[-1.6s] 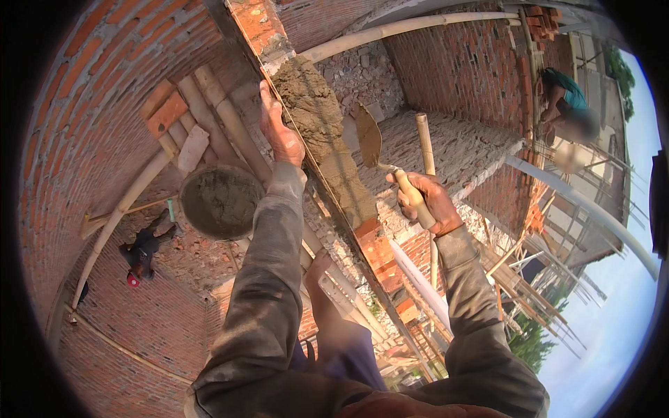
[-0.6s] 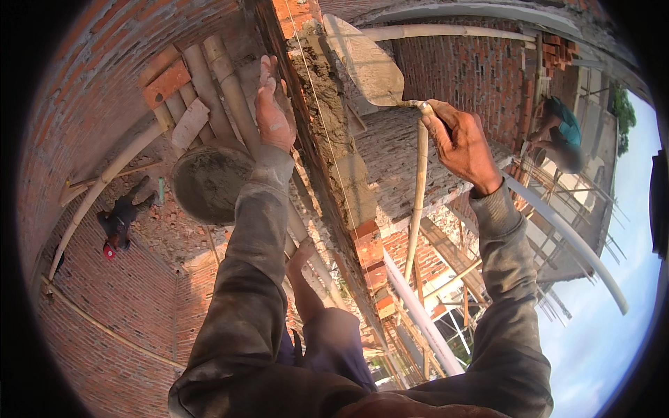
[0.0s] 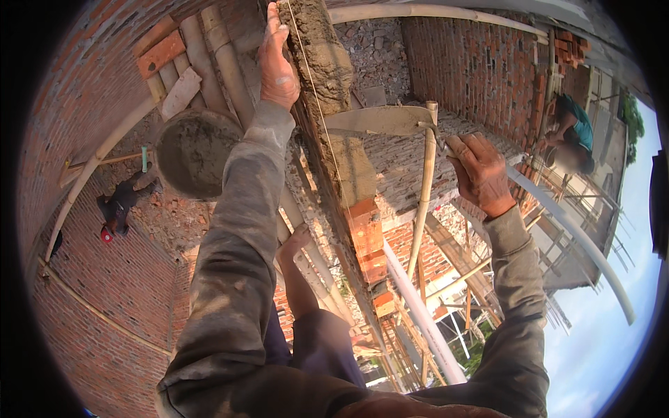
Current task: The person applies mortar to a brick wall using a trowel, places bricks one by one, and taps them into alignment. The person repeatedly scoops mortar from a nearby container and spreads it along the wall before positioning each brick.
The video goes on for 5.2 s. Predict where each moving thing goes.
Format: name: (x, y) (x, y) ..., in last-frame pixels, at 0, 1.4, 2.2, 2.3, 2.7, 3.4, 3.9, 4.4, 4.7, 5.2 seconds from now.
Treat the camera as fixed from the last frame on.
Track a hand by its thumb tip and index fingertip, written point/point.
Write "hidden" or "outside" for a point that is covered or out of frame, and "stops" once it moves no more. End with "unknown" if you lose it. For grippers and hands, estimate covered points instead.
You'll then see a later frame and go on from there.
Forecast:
steel trowel with wooden handle: (389, 120) (335, 88) (215, 194) (213, 186) (215, 160) (212, 154) stops
red clay brick: (155, 37) (155, 37) (156, 36) (160, 33) (138, 32) (344, 299) (390, 174) (358, 158) (356, 160) (346, 156)
left hand: (279, 31)/(279, 8) (278, 128)/(272, 109) (149, 51)/(142, 32) (148, 49)/(145, 31) (135, 50)/(130, 45) (347, 316)/(342, 293) (304, 223)/(301, 206) (338, 176)/(327, 152) (341, 171)/(322, 146) (346, 170)/(332, 124)
right hand: (453, 155)/(451, 138) (386, 92)/(381, 84) (259, 242)/(253, 223) (241, 226)/(238, 206) (228, 213)/(237, 186) (343, 325)/(367, 288) (380, 196)/(402, 155) (338, 176)/(358, 137) (356, 185)/(376, 147) (271, 252)/(271, 240)

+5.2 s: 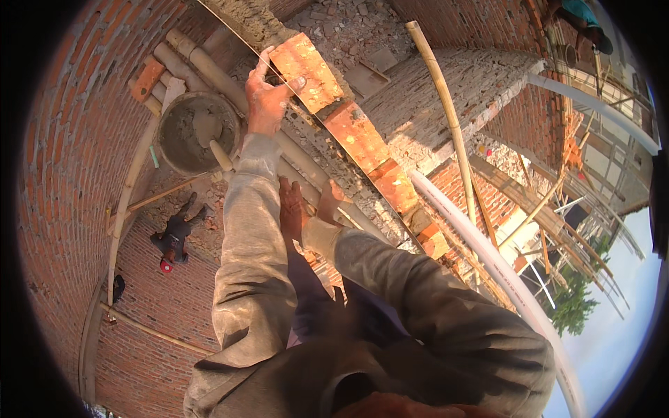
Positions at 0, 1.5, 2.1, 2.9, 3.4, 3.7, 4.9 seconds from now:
steel trowel with wooden handle: (208, 131) (208, 131) (192, 145) (315, 68) (346, 57) (410, 102) (211, 107)
left hand: (303, 78)/(275, 48) (239, 161)/(233, 155) (203, 202)/(201, 197) (318, 110)/(275, 51) (320, 109)/(273, 50) (305, 84)/(261, 75) (277, 187)/(272, 180)
right hand: (274, 196)/(271, 184) (256, 176)/(264, 151) (208, 171)/(214, 166) (366, 131)/(373, 114) (398, 117)/(398, 107) (449, 128)/(447, 121) (260, 168)/(266, 146)

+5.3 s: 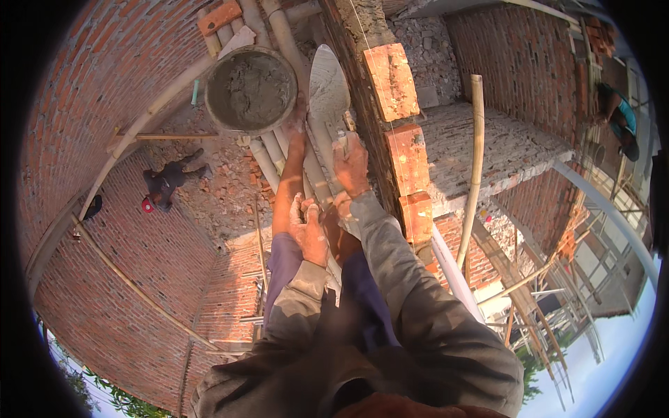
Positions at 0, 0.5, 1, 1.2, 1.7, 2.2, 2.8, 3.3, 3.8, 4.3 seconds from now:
steel trowel with wooden handle: (330, 96) (356, 115) (361, 188) (394, 196) (445, 189) (321, 144) (273, 92) stops
red clay brick with mortar spot: (219, 17) (219, 17) (219, 17) (219, 17) (219, 17) (219, 17) (219, 17) (217, 19) (180, 32) outside
left hand: (311, 204)/(300, 193) (312, 207)/(300, 194) (316, 187)/(307, 175) (337, 120)/(327, 105) (284, 120)/(293, 125) (308, 162)/(310, 157) (277, 125)/(275, 122) (281, 98)/(289, 103) (271, 101)/(274, 102) (303, 120)/(304, 119)
right hand: (335, 140)/(343, 137) (353, 155)/(360, 160) (371, 236)/(377, 231) (405, 254)/(412, 244) (445, 246)/(429, 249) (347, 203)/(348, 198) (282, 106)/(288, 95) (234, 15)/(221, 7) (176, 50)/(190, 46) outside

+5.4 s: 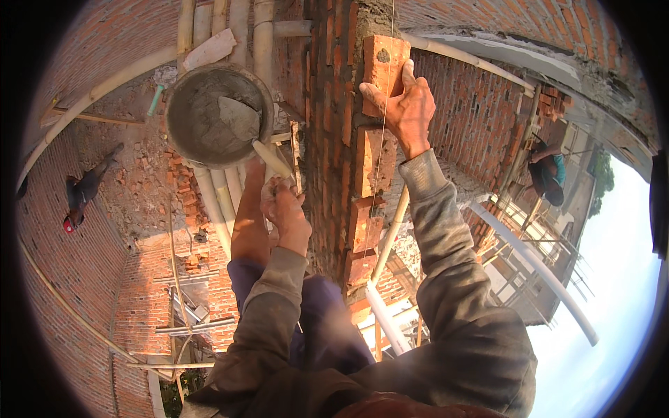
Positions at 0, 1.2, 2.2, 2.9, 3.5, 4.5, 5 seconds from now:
steel trowel with wooden handle: (243, 123) (251, 163) (397, 92) (436, 68) (364, 59) (429, 130) (413, 98)
left hand: (282, 179)/(279, 175) (258, 188)/(252, 178) (355, 113)/(376, 35) (350, 122)/(355, 42) (291, 181)/(262, 151) (302, 186)/(282, 159) (359, 103)/(373, 26)
right hand: (362, 91)/(410, 67) (281, 214)/(271, 211) (417, 160)/(419, 140) (429, 123)/(430, 116) (371, 115)/(379, 98) (431, 181)/(440, 175) (424, 160)/(421, 146)

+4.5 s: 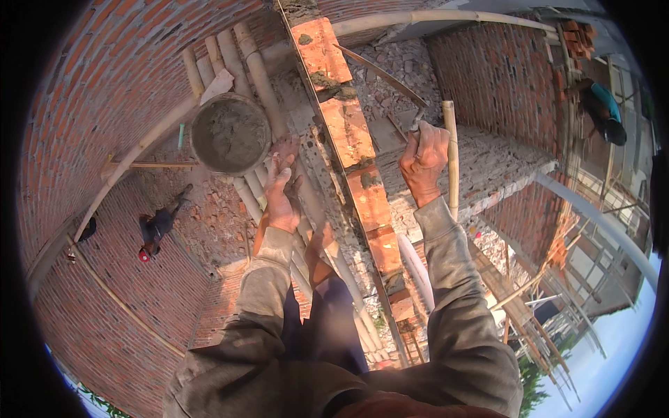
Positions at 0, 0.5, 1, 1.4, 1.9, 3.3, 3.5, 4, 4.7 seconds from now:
steel trowel with wooden handle: (392, 82) (353, 57) (329, 44) (357, 47) (284, 54) (381, 67) (369, 54) (372, 110) (408, 100)
left hand: (286, 169)/(277, 153) (316, 85)/(290, 21) (325, 90)/(302, 27) (308, 103)/(253, 68) (295, 197)/(280, 190) (309, 96)/(299, 87) (305, 79)/(298, 69) (320, 114)/(321, 100) (322, 124)/(306, 107)
right hand: (414, 133)/(418, 122) (382, 109)/(381, 99) (358, 85)/(361, 78) (348, 130)/(354, 123) (290, 95)/(296, 94) (393, 147)/(402, 118) (379, 144)/(388, 111) (410, 177)/(407, 150) (410, 155)/(413, 141)

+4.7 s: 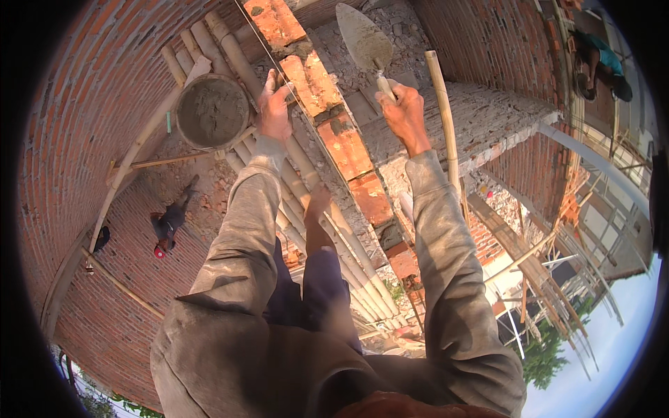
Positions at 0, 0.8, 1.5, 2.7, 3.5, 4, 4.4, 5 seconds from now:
steel trowel with wooden handle: (368, 44) (399, 95) (345, 20) (240, 147) (213, 86) (225, 86) (224, 119) (225, 119)
left hand: (288, 81)/(274, 71) (256, 31)/(249, 23) (262, 37)/(245, 31) (213, 232)/(202, 233) (205, 187)/(198, 184) (224, 141)/(220, 143) (236, 153)/(244, 153) (196, 149)/(203, 146)
right hand: (379, 96)/(382, 83) (414, 157)/(417, 141) (368, 82)/(372, 70) (275, 184)/(280, 174) (230, 104)/(230, 100) (252, 113)/(251, 107) (253, 128)/(251, 124) (242, 137)/(244, 128)

